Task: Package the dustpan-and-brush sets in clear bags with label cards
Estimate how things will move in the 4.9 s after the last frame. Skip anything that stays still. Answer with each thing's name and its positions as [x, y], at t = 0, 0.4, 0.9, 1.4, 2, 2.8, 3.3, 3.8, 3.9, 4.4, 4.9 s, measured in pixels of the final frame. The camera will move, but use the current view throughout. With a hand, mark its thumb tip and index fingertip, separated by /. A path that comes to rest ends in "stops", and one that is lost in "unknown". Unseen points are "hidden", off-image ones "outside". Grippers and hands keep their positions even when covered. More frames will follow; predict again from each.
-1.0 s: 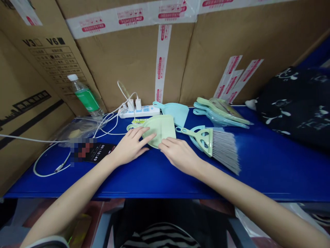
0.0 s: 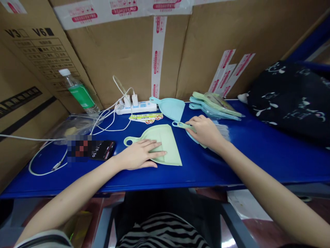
green dustpan: [161, 144] [162, 145] [159, 149] [157, 149] [162, 149] [163, 151] [163, 151] [162, 150] [161, 150] stops
green hand brush: [206, 134] [201, 131] [165, 139] [161, 139] [160, 145] [161, 146] [161, 147] [160, 146] stops
yellow label card: [146, 119] [146, 119] [146, 119] [146, 119] [146, 119] [146, 119] [146, 119] [146, 119] [146, 119] [147, 120] [160, 121]
left hand: [157, 167]/[166, 153] [158, 160]/[162, 144] [136, 127]/[139, 138] [138, 126]/[142, 139] [139, 131]/[139, 140] [145, 139]/[144, 141] [145, 141]/[143, 142] [141, 141]/[141, 143] stops
right hand: [186, 127]/[184, 126] [180, 127]/[177, 127] [149, 141]/[147, 139] [142, 143]/[138, 142] [153, 151]/[143, 140] [154, 156]/[143, 139] [154, 157]/[142, 142] [154, 155]/[144, 140] [155, 150]/[145, 135] [161, 117]/[160, 123] [165, 119]/[165, 123]

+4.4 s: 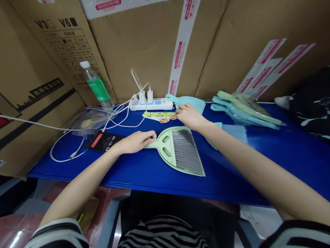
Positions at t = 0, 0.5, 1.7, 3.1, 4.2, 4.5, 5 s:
yellow label card: [161, 117] [177, 120] [189, 149] [188, 147] [186, 149] stops
left hand: [154, 140]/[153, 144] [154, 139]/[153, 143] [155, 139]/[154, 143] [152, 141]/[153, 142] [150, 141]/[149, 144] [130, 125]/[134, 126] [116, 125]/[116, 126]
right hand: [178, 115]/[175, 122] [183, 119]/[182, 123] [184, 162]/[173, 135] [183, 150]/[172, 129] [170, 121]/[162, 119] [162, 126]/[157, 127] [160, 129]/[158, 130]

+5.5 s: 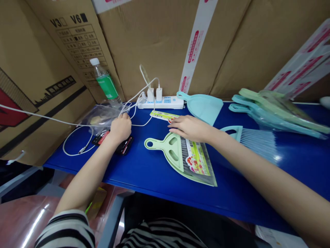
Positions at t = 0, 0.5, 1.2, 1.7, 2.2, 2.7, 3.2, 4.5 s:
green dustpan: [185, 156] [185, 156] [185, 156] [185, 156] [193, 159] [198, 164] [201, 165] [195, 172]
green hand brush: [181, 153] [181, 153] [181, 153] [181, 153] [190, 155] [194, 159] [196, 160] [191, 167]
yellow label card: [196, 158] [196, 158] [196, 158] [196, 158] [209, 160] [215, 164] [218, 165] [214, 174]
clear plastic bag: [104, 116] [127, 104] [137, 106] [141, 125] [145, 137] [151, 142] [158, 146] [156, 146]
clear plastic bag: hidden [117, 98] [134, 108] stops
left hand: [125, 124]/[128, 121] [141, 127]/[147, 122] [145, 127]/[153, 122] [147, 134]/[150, 138] [156, 132]/[156, 138] [155, 142]/[160, 139] [166, 142]/[168, 136] [167, 143]/[170, 137]
right hand: [168, 130]/[166, 129] [168, 130]/[165, 130] [168, 127]/[166, 125] [167, 134]/[165, 138] [194, 128]/[185, 134] [203, 132]/[194, 136] [201, 130]/[198, 134] [203, 140]/[175, 137]

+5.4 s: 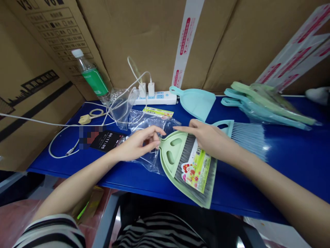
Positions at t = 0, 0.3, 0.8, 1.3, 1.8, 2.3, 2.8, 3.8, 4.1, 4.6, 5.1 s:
green dustpan: [184, 164] [185, 166] [185, 162] [181, 161] [180, 160] [175, 156] [176, 142] [174, 144] [173, 144] [173, 143] [169, 142]
green hand brush: [180, 159] [181, 161] [181, 157] [178, 156] [178, 156] [172, 152] [173, 139] [172, 141] [171, 141] [170, 141] [166, 139]
yellow label card: [197, 167] [198, 168] [198, 165] [194, 164] [195, 163] [189, 158] [190, 140] [188, 143] [187, 143] [185, 142] [181, 141]
clear plastic bag: [146, 143] [147, 145] [147, 143] [154, 150] [155, 152] [156, 152] [160, 145] [164, 145] [164, 144] [168, 145] [173, 146]
left hand: [161, 144]/[165, 138] [154, 135]/[157, 131] [133, 128]/[136, 130] [144, 134]/[141, 129] [148, 134]/[143, 130] [147, 132]/[145, 129] [146, 129]/[143, 124] [142, 130]/[140, 129] [141, 130]/[140, 129] [137, 130]/[137, 131] [134, 130]/[135, 131]
right hand: [199, 134]/[173, 129] [198, 134]/[171, 129] [199, 133]/[177, 126] [188, 129]/[190, 130] [185, 128]/[182, 130] [189, 125]/[182, 125] [188, 119]/[184, 113] [194, 134]/[195, 117] [194, 133]/[193, 114] [194, 133]/[190, 117] [196, 134]/[192, 117]

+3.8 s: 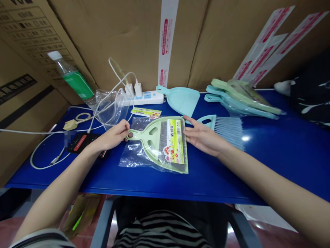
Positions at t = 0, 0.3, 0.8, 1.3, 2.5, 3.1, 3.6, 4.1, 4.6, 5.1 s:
green hand brush: [160, 141] [159, 141] [157, 140] [154, 139] [152, 140] [154, 140] [156, 141] [158, 140] [160, 139] [162, 139]
yellow label card: [174, 141] [173, 141] [171, 140] [167, 139] [165, 143] [166, 143] [168, 147] [168, 149] [166, 151] [164, 151]
clear plastic bag: [153, 145] [152, 144] [156, 144] [161, 146] [164, 149] [166, 150] [167, 153] [167, 155] [167, 154] [164, 153]
left hand: [130, 132]/[128, 131] [129, 132]/[127, 131] [125, 133]/[125, 134] [122, 133]/[123, 134] [139, 137]/[144, 138] [147, 160]/[149, 162] [145, 159]/[145, 163] [143, 154]/[143, 158] [138, 141]/[141, 147] [141, 135]/[143, 138]
right hand: [180, 132]/[181, 115] [179, 130]/[179, 112] [179, 131]/[176, 116] [181, 131]/[177, 115] [185, 128]/[177, 125] [190, 130]/[179, 125] [189, 131]/[181, 130] [191, 135]/[194, 140] [200, 150]/[206, 154] [186, 162]/[206, 159]

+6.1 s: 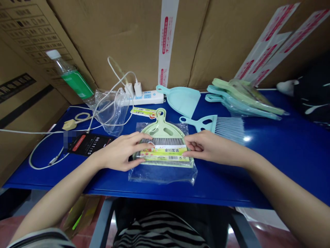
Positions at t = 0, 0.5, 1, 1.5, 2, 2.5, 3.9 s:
clear plastic bag: [163, 154] [163, 154] [163, 154] [163, 151] [162, 146] stops
left hand: [143, 158]/[154, 149] [142, 161]/[145, 168] [142, 197]/[145, 172] [138, 162]/[137, 169] [148, 157]/[142, 162] [146, 151]/[145, 153] [133, 147]/[147, 154]
right hand: [182, 153]/[198, 150] [181, 164]/[186, 169] [185, 197]/[188, 171] [181, 190]/[179, 168] [178, 158]/[188, 166] [183, 153]/[180, 157] [185, 151]/[178, 161]

